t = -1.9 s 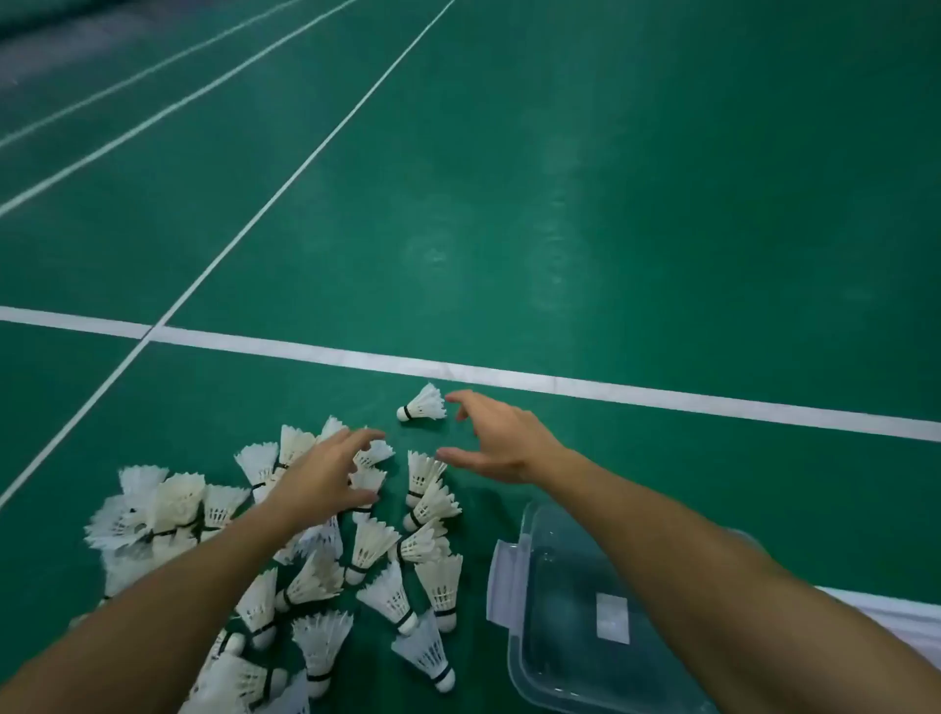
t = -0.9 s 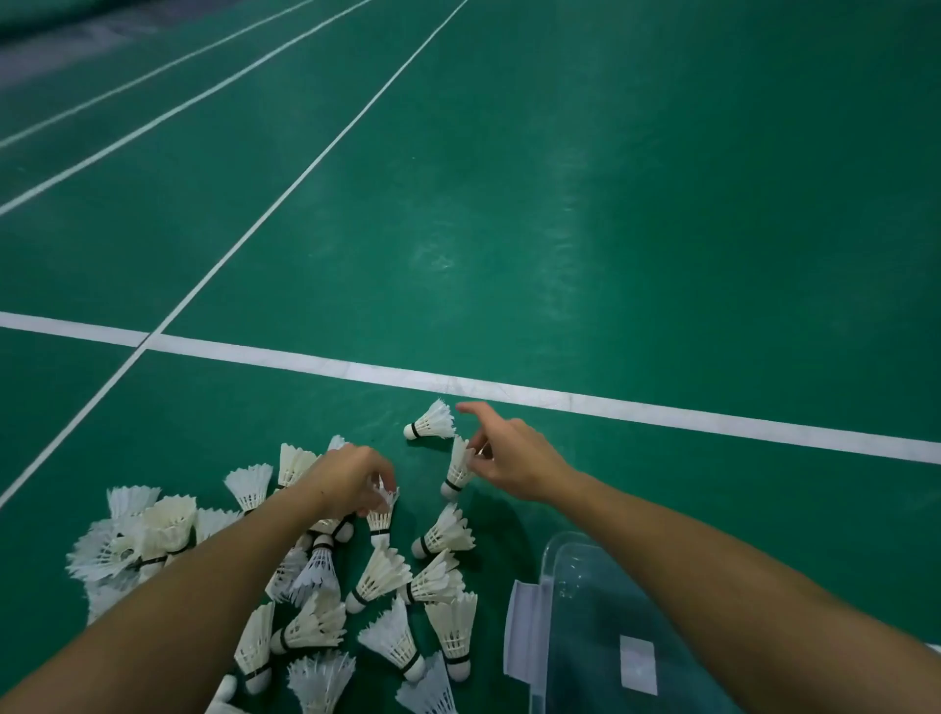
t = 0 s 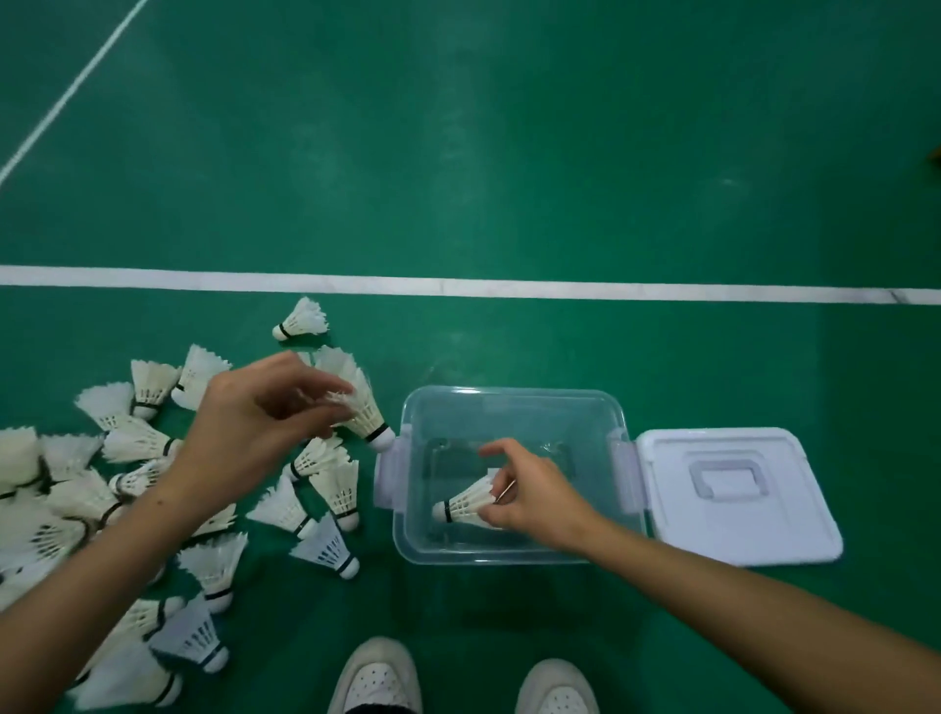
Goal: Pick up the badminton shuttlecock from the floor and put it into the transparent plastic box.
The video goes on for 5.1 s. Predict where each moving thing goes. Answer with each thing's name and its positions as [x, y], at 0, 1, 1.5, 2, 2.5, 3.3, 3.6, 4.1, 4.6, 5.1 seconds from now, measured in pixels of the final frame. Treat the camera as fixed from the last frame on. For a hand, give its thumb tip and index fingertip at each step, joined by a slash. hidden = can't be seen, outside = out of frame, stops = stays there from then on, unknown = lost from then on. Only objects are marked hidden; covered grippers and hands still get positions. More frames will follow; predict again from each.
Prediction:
cream feather shuttlecock: [468, 504] [463, 520] [463, 520] [463, 520] [463, 520] [455, 531] [452, 533] [452, 524] stops
cream feather shuttlecock: [363, 412] [495, 412] [528, 468] [482, 522] [491, 514] [484, 516] stops
white feather shuttlecock: [331, 368] [470, 373] [431, 385] [443, 402] [500, 444] [526, 499] [507, 520] stops
left hand: [346, 416]/[348, 391] [489, 412]/[477, 391] [428, 406]/[426, 391] [442, 426]/[438, 419] [507, 468]/[511, 411] [462, 534]/[480, 478] [461, 535]/[477, 482] [482, 495]/[495, 430] [293, 484]/[281, 420] [297, 492]/[290, 435]
right hand: [484, 513]/[481, 453] [480, 428]/[492, 351] [527, 464]/[535, 446] [491, 520]/[502, 511] [520, 467]/[525, 418] [544, 509]/[528, 447] [524, 536]/[511, 469] [526, 502]/[524, 438] [413, 424]/[406, 375] [321, 406]/[314, 356]

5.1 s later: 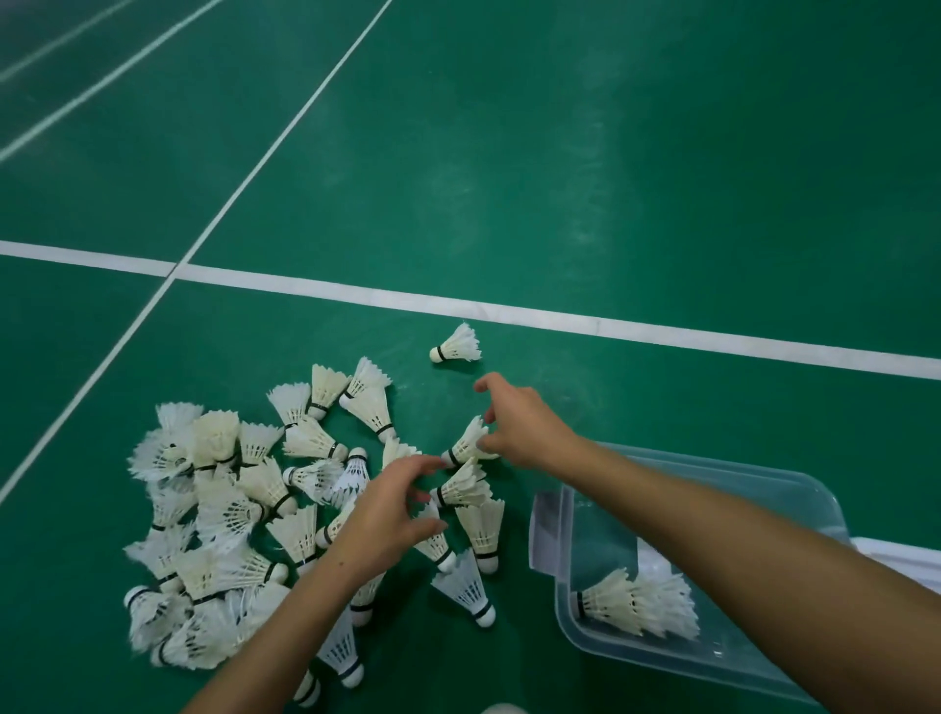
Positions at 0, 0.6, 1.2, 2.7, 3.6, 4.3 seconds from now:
white feather shuttlecock: [470, 440] [481, 404] [754, 513] [727, 602] [695, 611] [695, 611]
cream feather shuttlecock: [462, 486] [461, 472] [621, 470] [674, 512] [710, 505] [608, 520]
white feather shuttlecock: [434, 542] [450, 535] [604, 573] [648, 614] [664, 584] [612, 495]
left hand: [447, 524]/[448, 464] [462, 496]/[456, 465] [609, 516]/[609, 454] [653, 547]/[661, 488] [691, 530]/[708, 501] [606, 503]/[610, 492]
right hand: [481, 440]/[477, 386] [500, 412]/[498, 361] [785, 541]/[800, 462] [781, 621]/[741, 543] [733, 537]/[748, 471] [636, 538]/[635, 503]

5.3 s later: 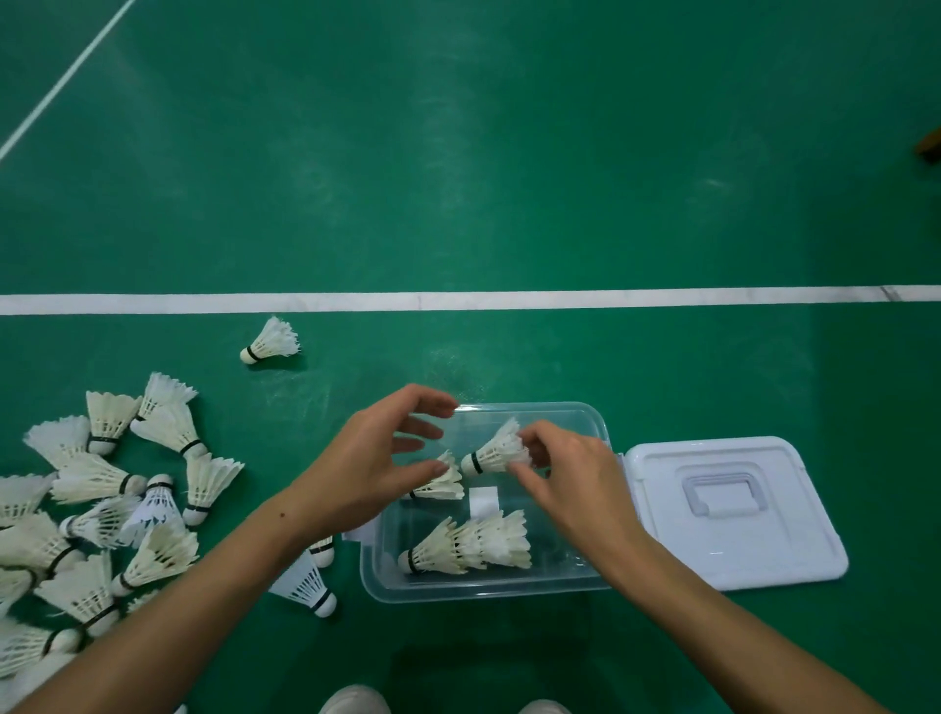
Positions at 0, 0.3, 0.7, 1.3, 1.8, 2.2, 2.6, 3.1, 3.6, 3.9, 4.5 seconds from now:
white feather shuttlecock: [497, 450] [478, 464] [461, 473] [458, 482] [458, 482] [458, 482] [458, 482] [458, 482] [458, 482] [458, 482] hidden
cream feather shuttlecock: [321, 549] [321, 549] [321, 549] [321, 549] [321, 549] [290, 511] [316, 411] [515, 469] [500, 473] [478, 481] hidden
bluish-white plastic shuttlecock: [306, 584] [306, 584] [306, 584] [306, 584] [50, 579] [131, 524] [100, 519] [341, 534] [383, 536] [381, 536] [467, 505]
cream feather shuttlecock: [209, 486] [209, 486] [209, 486] [209, 486] [209, 486] [211, 473] [232, 421] [378, 414] [395, 424] [406, 431] [505, 445]
left hand: [446, 464]/[453, 412] [458, 500]/[452, 423] [457, 497]/[446, 425] [283, 575]/[253, 512] [233, 544]/[181, 480] [233, 477]/[217, 457] [254, 445]/[237, 449] [392, 459]/[377, 453] [405, 468]/[390, 462] [412, 468]/[398, 463] [508, 467]/[492, 462]
right hand: [508, 465]/[514, 442] [488, 474]/[494, 454] [468, 491]/[475, 463] [343, 414]/[339, 378] [271, 510]/[245, 435] [278, 497]/[242, 419] [337, 403]/[340, 316] [536, 463]/[546, 407] [517, 469]/[530, 457] [487, 477]/[494, 460] [500, 476]/[509, 417]

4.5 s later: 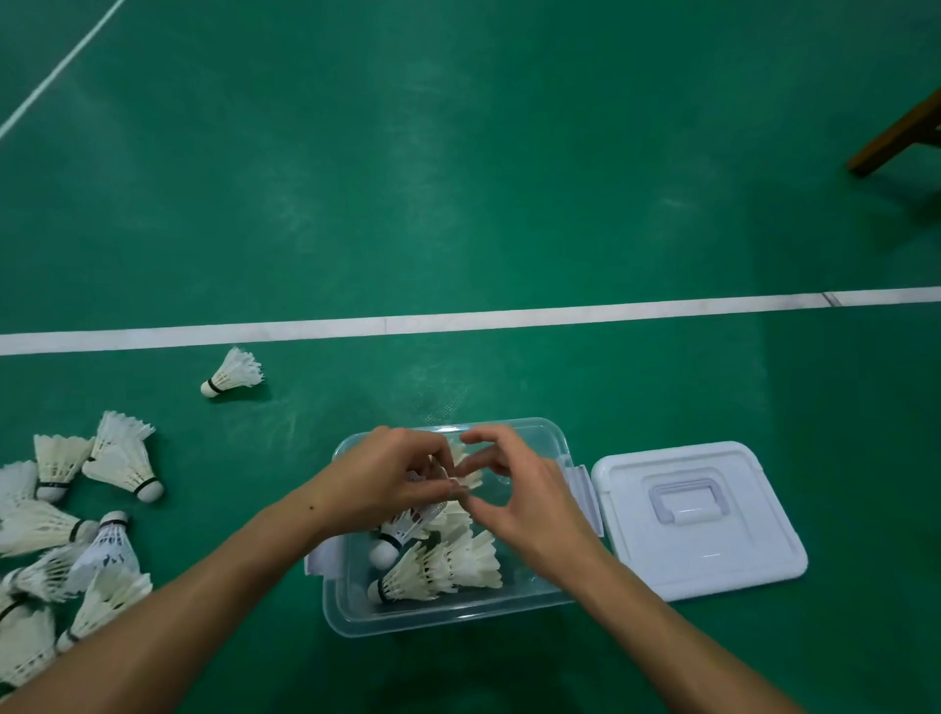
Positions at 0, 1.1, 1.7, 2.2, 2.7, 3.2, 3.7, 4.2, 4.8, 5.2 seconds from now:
white feather shuttlecock: hidden [449, 502] hidden hidden hidden hidden hidden hidden [405, 515] [405, 515]
bluish-white plastic shuttlecock: [403, 530] [403, 561] [403, 549] [402, 535] [508, 470] [516, 472] [466, 483] [465, 484] [463, 503] [463, 503]
cream feather shuttlecock: [462, 465] [487, 487] [453, 495] [449, 492] [449, 492] [459, 496] [439, 489] [448, 488] [439, 510] [439, 510]
left hand: [466, 487]/[450, 483] [449, 513]/[447, 477] [449, 513]/[440, 457] [469, 497]/[456, 425] [464, 470]/[452, 449] [470, 507]/[461, 458] [462, 505]/[450, 455] [462, 494]/[455, 447] [373, 471]/[339, 422] [86, 522]/[30, 484]
right hand: [460, 497]/[465, 437] [507, 499]/[506, 436] [473, 507]/[474, 464] [453, 523]/[447, 467] [523, 482]/[532, 445] [514, 482]/[524, 432] [475, 487]/[473, 436] [481, 480]/[482, 438] [448, 420]/[453, 384] [240, 437]/[245, 386]

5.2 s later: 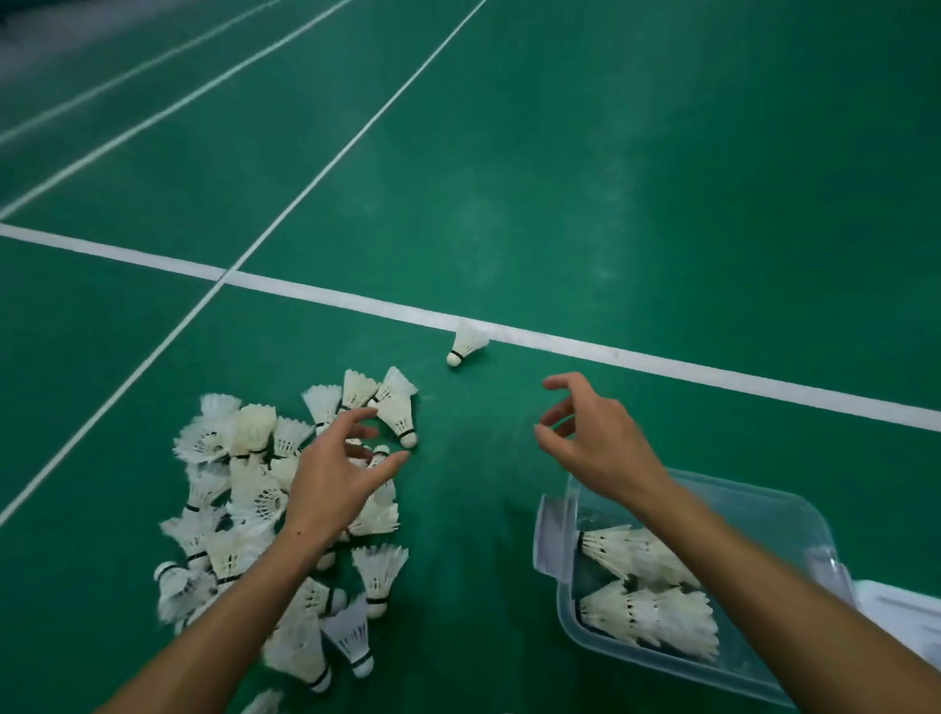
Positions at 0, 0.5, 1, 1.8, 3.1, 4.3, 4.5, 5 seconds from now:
cream feather shuttlecock: [397, 417] [397, 417] [406, 438] [672, 493] [597, 563] stops
white feather shuttlecock: [322, 403] [322, 403] [320, 403] [517, 387] [652, 474] [636, 557] [630, 556] [690, 568]
cream feather shuttlecock: [345, 442] [345, 442] [341, 440] [535, 464] [610, 555] [566, 520] [578, 521] [654, 514]
left hand: [407, 454]/[378, 412] [345, 431]/[320, 389] [350, 415]/[319, 395] [537, 447]/[514, 426] [642, 529]/[630, 497] [583, 505]/[585, 443] [600, 516]/[598, 473] [689, 513]/[683, 501]
right hand: [534, 428]/[543, 385] [413, 411]/[405, 370] [419, 415]/[398, 375] [702, 508]/[730, 426] [699, 519]/[727, 448] [641, 569]/[644, 507] [631, 573]/[637, 504] [702, 533]/[730, 463]

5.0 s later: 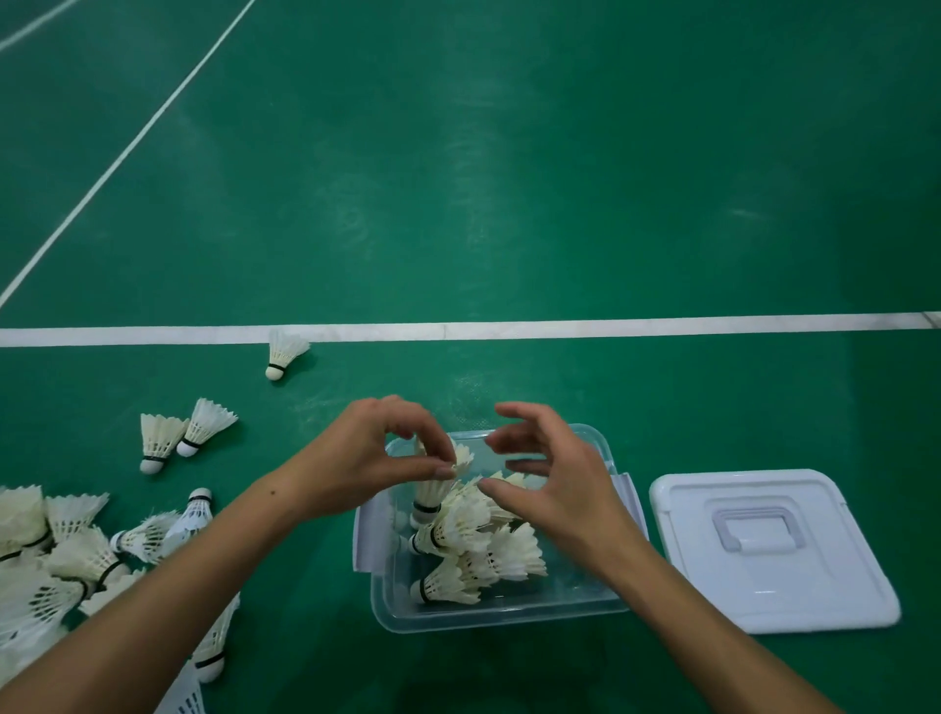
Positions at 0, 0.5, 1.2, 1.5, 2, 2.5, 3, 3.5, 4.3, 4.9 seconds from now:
cream feather shuttlecock: [438, 480] [504, 476] [478, 510] [481, 521] [481, 521] [481, 521] [481, 521] [481, 521] [481, 521] hidden
white feather shuttlecock: [284, 355] [284, 355] [284, 355] [284, 355] [284, 355] [279, 348] [275, 381] [387, 359] [548, 504] [498, 506]
white feather shuttlecock: [204, 425] [204, 425] [204, 425] [204, 425] [204, 425] [203, 421] [210, 435] [287, 393] [448, 435] [448, 444]
cream feather shuttlecock: [159, 440] [159, 440] [159, 440] [159, 440] [159, 440] [165, 458] [172, 477] [252, 445] [406, 475] [400, 481]
left hand: [456, 472]/[451, 461] [474, 485]/[476, 436] [463, 534]/[485, 473] [403, 487]/[393, 425] [219, 440]/[193, 391] [204, 440]/[208, 383] [209, 453]/[205, 419] [288, 432]/[269, 379] [446, 480]/[440, 417] [443, 485]/[441, 424]
right hand: [481, 485]/[498, 412] [509, 490]/[519, 435] [478, 541]/[482, 476] [462, 484]/[481, 422] [301, 396]/[315, 346] [275, 356]/[277, 316] [291, 374]/[270, 340] [403, 368]/[405, 319] [572, 514]/[569, 456] [508, 533]/[505, 470]

